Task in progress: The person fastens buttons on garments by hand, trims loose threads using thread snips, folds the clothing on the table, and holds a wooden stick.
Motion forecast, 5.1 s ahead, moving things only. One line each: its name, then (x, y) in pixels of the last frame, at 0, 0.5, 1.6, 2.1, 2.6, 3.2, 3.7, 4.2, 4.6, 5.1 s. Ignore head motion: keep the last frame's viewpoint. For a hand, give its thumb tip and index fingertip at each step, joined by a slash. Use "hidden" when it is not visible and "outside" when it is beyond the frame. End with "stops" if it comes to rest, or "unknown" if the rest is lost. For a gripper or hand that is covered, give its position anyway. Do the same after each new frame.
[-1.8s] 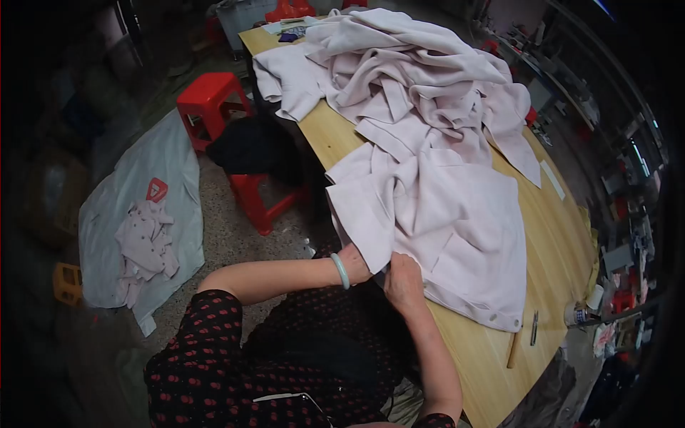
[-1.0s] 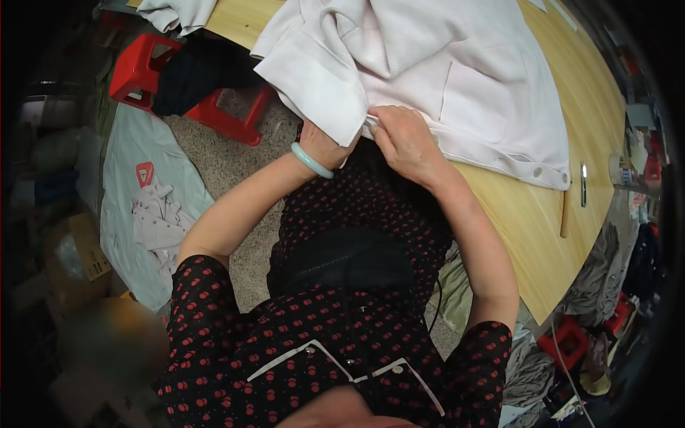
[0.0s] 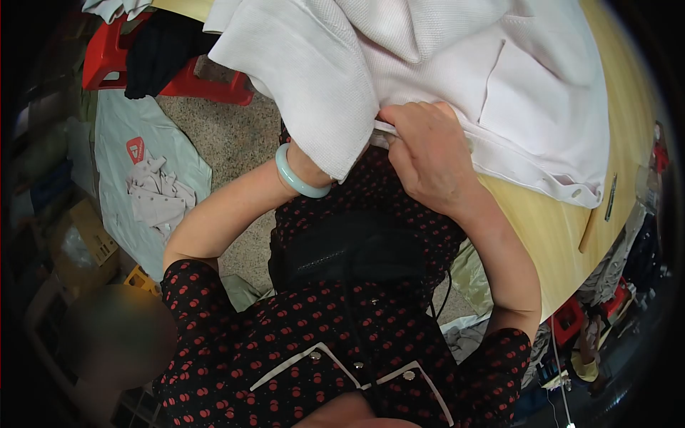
pale pink buttoned cardigan: (433, 64) (408, 77) (424, 72) (481, 74) (558, 152) (556, 106) (566, 129) (540, 86) (519, 76) (541, 86)
tapered wooden stick: (589, 228) (589, 228) (589, 228) (589, 228) (595, 216) (539, 236) (542, 213) (539, 199) (538, 195) (536, 201)
left hand: (372, 130)/(377, 103) (365, 139)/(373, 112) (351, 122)/(365, 94) (338, 128)/(337, 135) (478, 227)/(505, 210) (553, 185)/(547, 174) (555, 217)/(554, 208) (534, 191)/(535, 181) (521, 187)/(517, 178) (522, 184)/(516, 181)
right hand: (396, 135)/(389, 119) (403, 144)/(390, 117) (393, 128)/(389, 120) (384, 128)/(387, 123) (589, 228)/(600, 223) (530, 268)/(542, 253) (532, 242)/(547, 231) (533, 232)/(527, 216) (539, 224)/(539, 211) (538, 235)/(525, 224)

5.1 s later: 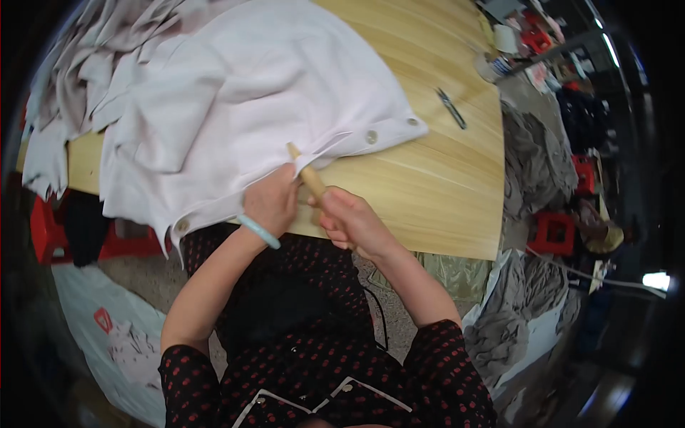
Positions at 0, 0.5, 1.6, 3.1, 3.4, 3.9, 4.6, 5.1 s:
pale pink buttoned cardigan: (252, 112) (260, 124) (255, 107) (218, 117) (228, 119) (234, 117) (246, 117) (248, 119)
tapered wooden stick: (310, 178) (344, 199) (444, 124) stops
left hand: (296, 177)/(293, 179) (299, 186)/(297, 181) (299, 168)/(288, 156) (303, 175)/(297, 168) stops
right hand: (329, 197)/(318, 199) (367, 218)/(356, 227) (331, 187)/(319, 177) (316, 169)/(313, 162) (322, 169)/(318, 164) (324, 166)/(316, 158) (326, 166)/(313, 157) (323, 169)/(319, 165)

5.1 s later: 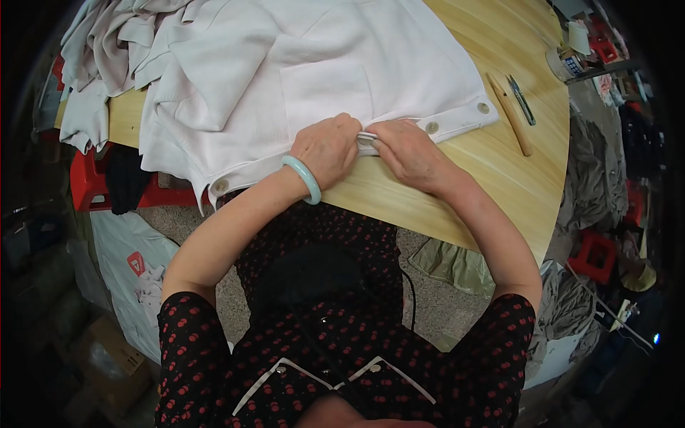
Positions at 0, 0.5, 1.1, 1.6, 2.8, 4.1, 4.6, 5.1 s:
pale pink buttoned cardigan: (300, 80) (313, 74) (305, 77) (269, 66) (89, 332) hidden hidden hidden
left hand: (353, 142)/(350, 135) (348, 149)/(353, 139) (354, 140)/(353, 130) (274, 140)/(268, 105) (71, 390)/(72, 393) unknown
right hand: (378, 143)/(374, 138) (381, 145)/(374, 138) (370, 131)/(376, 126) (362, 135)/(363, 127) (322, 166)/(317, 132) (327, 100)/(324, 76) unknown

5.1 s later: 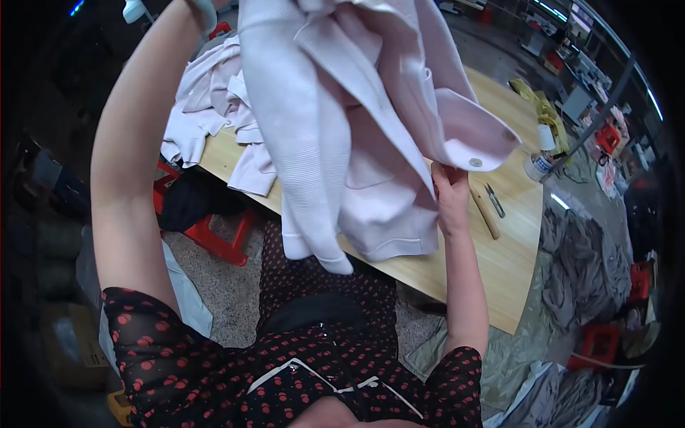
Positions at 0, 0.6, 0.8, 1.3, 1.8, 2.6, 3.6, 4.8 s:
pale pink buttoned cardigan: (364, 123) (334, 176) (332, 176) (330, 171) (329, 173) (339, 179) (337, 201) (348, 191)
left hand: outside (251, 137)/(252, 146) (283, 155)/(280, 160) (270, 100)/(274, 109) (215, 111)/(219, 113) (315, 174)/(311, 172) (304, 142)/(303, 138) (403, 219)/(399, 209)
right hand: (437, 168)/(443, 157) (395, 215)/(397, 202) (375, 217)/(381, 193) (388, 190)/(394, 195) (465, 152)/(459, 151) (419, 212)/(414, 202) (443, 186)/(442, 179) (431, 262)/(435, 245)

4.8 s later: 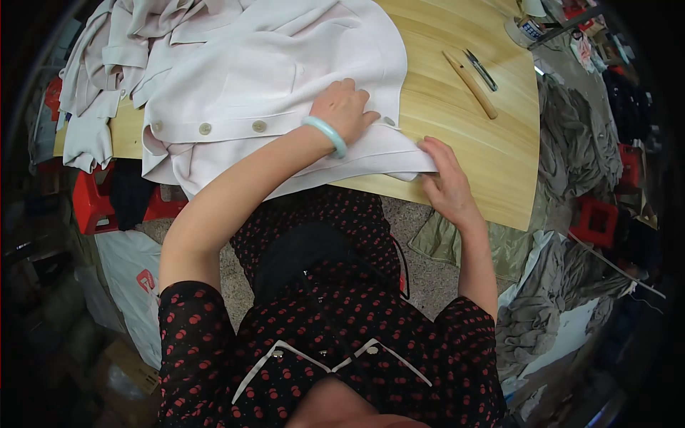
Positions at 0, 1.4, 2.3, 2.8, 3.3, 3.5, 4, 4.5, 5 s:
pale pink buttoned cardigan: (278, 102) (280, 86) (240, 101) (250, 99) (244, 100) (257, 98) (278, 90) (277, 94) (284, 87)
left hand: (370, 115)/(360, 102) (390, 89)/(385, 94) (402, 68)/(383, 62) (396, 88)/(389, 90) (400, 88)/(394, 94) (404, 84)/(397, 89) (408, 114)/(398, 99) (397, 110)/(395, 102) (397, 111)/(397, 102)
right hand: (426, 169)/(427, 145) (429, 122)/(426, 112) (425, 112)/(414, 99) (411, 107)/(404, 101) (414, 105)/(408, 89) (423, 105)/(417, 81) (427, 115)/(422, 98) (423, 115)/(417, 106) (425, 113)/(415, 106)

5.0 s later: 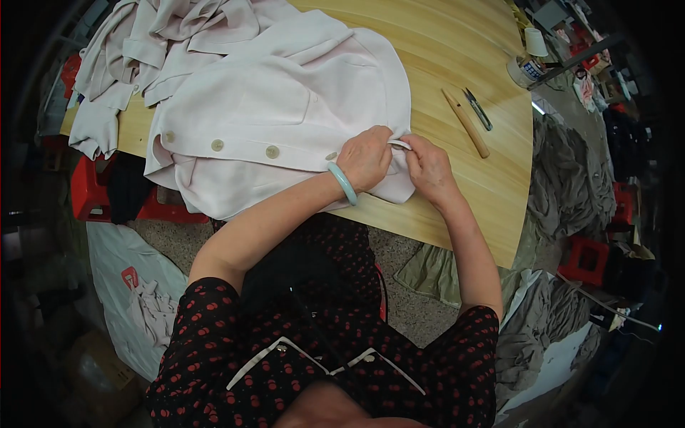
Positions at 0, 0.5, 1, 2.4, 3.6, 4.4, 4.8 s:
pale pink buttoned cardigan: (284, 112) (282, 116) (239, 137) (273, 120) (266, 131) (263, 141) (271, 133)
left hand: (386, 146)/(388, 137) (395, 149)/(392, 147) (356, 159)/(354, 145) (243, 146)/(239, 134) (206, 183)/(207, 165) (210, 165)/(214, 167) (214, 162)/(223, 159)
right hand: (412, 150)/(404, 142) (405, 143)/(399, 143) (429, 127)/(421, 125) (429, 113)/(423, 113) (429, 139)/(427, 142) (428, 145)/(427, 146) (474, 127)/(485, 119)

